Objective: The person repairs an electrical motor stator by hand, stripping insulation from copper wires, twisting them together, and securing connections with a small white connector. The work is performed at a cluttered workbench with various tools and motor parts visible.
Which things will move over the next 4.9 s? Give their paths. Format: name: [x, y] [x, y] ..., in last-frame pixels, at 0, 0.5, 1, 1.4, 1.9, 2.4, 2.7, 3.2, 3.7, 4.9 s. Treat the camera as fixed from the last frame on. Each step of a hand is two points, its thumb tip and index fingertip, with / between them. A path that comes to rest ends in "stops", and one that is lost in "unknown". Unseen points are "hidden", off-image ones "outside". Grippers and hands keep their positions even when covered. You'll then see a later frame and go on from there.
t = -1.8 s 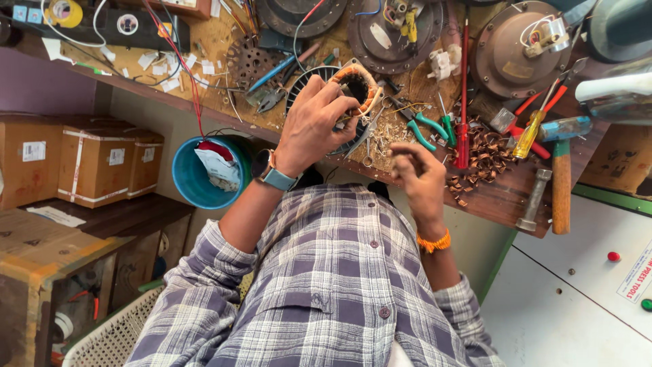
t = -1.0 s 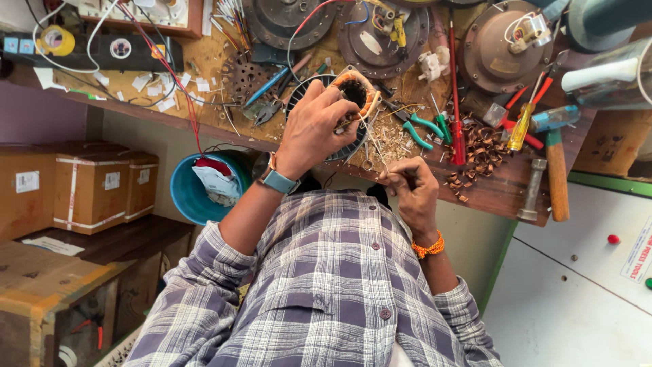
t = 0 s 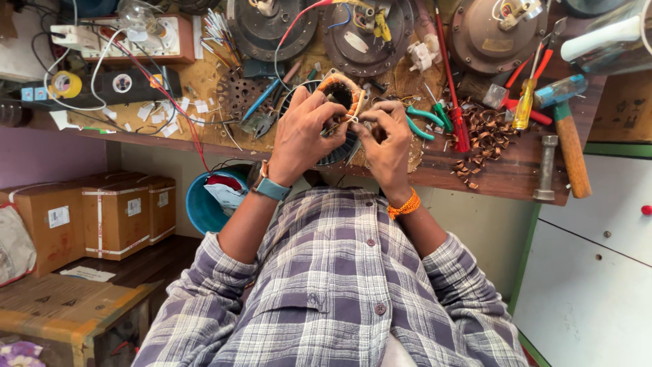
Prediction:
copper-wound motor stator: [339, 99] [338, 98] [341, 95] [345, 92] [353, 93] [351, 91] [350, 90] [353, 96] [351, 95] [345, 99]
small green-handled screwdriver: [439, 109] [439, 109] [437, 99] [435, 133] [403, 155] [401, 154] [401, 152] [401, 152] [394, 152] [390, 141]
crinkled white binding thread: [352, 119] [367, 129] [356, 123] [356, 123] [356, 123] [356, 123] [356, 123] [356, 123] [356, 123] [355, 131]
right hand: [354, 123]/[362, 115] [391, 132]/[388, 135] [436, 107]/[446, 98] [444, 115]/[437, 113] [395, 160]/[401, 143] [393, 157]/[399, 144] [393, 156]/[398, 142] [394, 155]/[399, 141] [388, 156]/[392, 143] [387, 143]/[391, 130]

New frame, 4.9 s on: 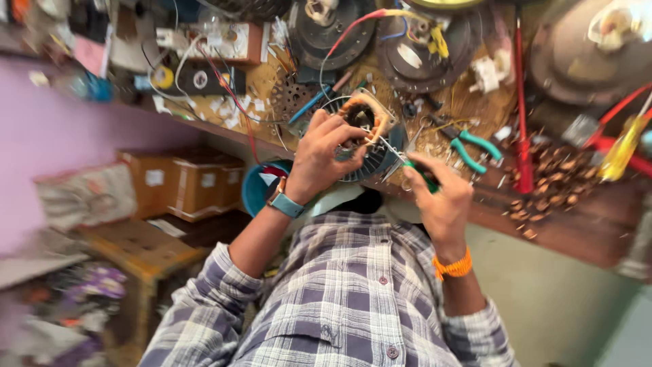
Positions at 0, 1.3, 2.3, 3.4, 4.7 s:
copper-wound motor stator: [365, 118] [374, 112] [380, 114] [378, 116] [371, 110]
small green-handled screwdriver: [412, 165] [426, 118] [498, 129] stops
crinkled white binding thread: [387, 146] [417, 133] [422, 156] [419, 142] [417, 155]
left hand: [362, 149]/[363, 134] [380, 144]/[374, 131] [385, 143]/[378, 132] [382, 146]/[377, 133] [378, 135]/[373, 122]
right hand: [407, 168]/[414, 154] [413, 105]/[429, 107] [416, 154]/[422, 141] [407, 153]/[407, 164] [441, 174]/[435, 189]

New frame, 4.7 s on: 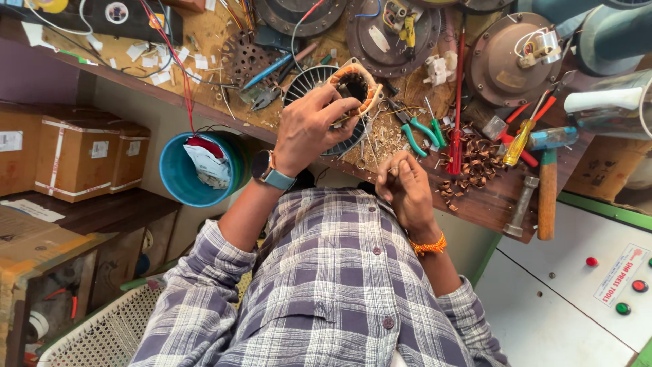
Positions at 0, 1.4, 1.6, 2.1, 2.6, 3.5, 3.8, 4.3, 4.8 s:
crinkled white binding thread: [371, 141] [363, 121] [367, 125] [384, 121] [367, 119] [366, 138] [367, 137] [364, 146] [368, 140]
left hand: [356, 118]/[355, 104] [362, 124]/[353, 109] [360, 126]/[352, 111] [362, 127]/[353, 110] [362, 126]/[354, 111] [360, 126]/[353, 111] [360, 126]/[351, 110] [363, 133]/[355, 110] [361, 125]/[352, 112]
right hand: [406, 160]/[398, 173] [371, 128]/[373, 115] [375, 132]/[376, 124] [400, 134]/[398, 132] [370, 123]/[376, 115] [371, 150]/[375, 160] [374, 155]/[375, 155] [365, 165]/[375, 161] [376, 156]/[382, 154]

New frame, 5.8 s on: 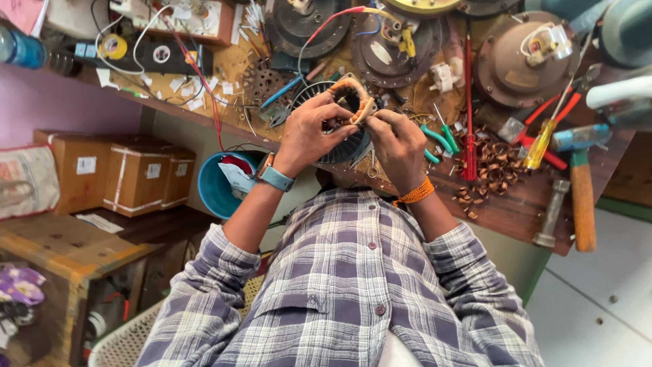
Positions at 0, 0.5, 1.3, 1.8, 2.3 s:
right hand: [369, 125]/[371, 117] [390, 119]/[391, 121] [375, 133]/[370, 133] [370, 162]/[374, 152] [382, 132]/[374, 152]

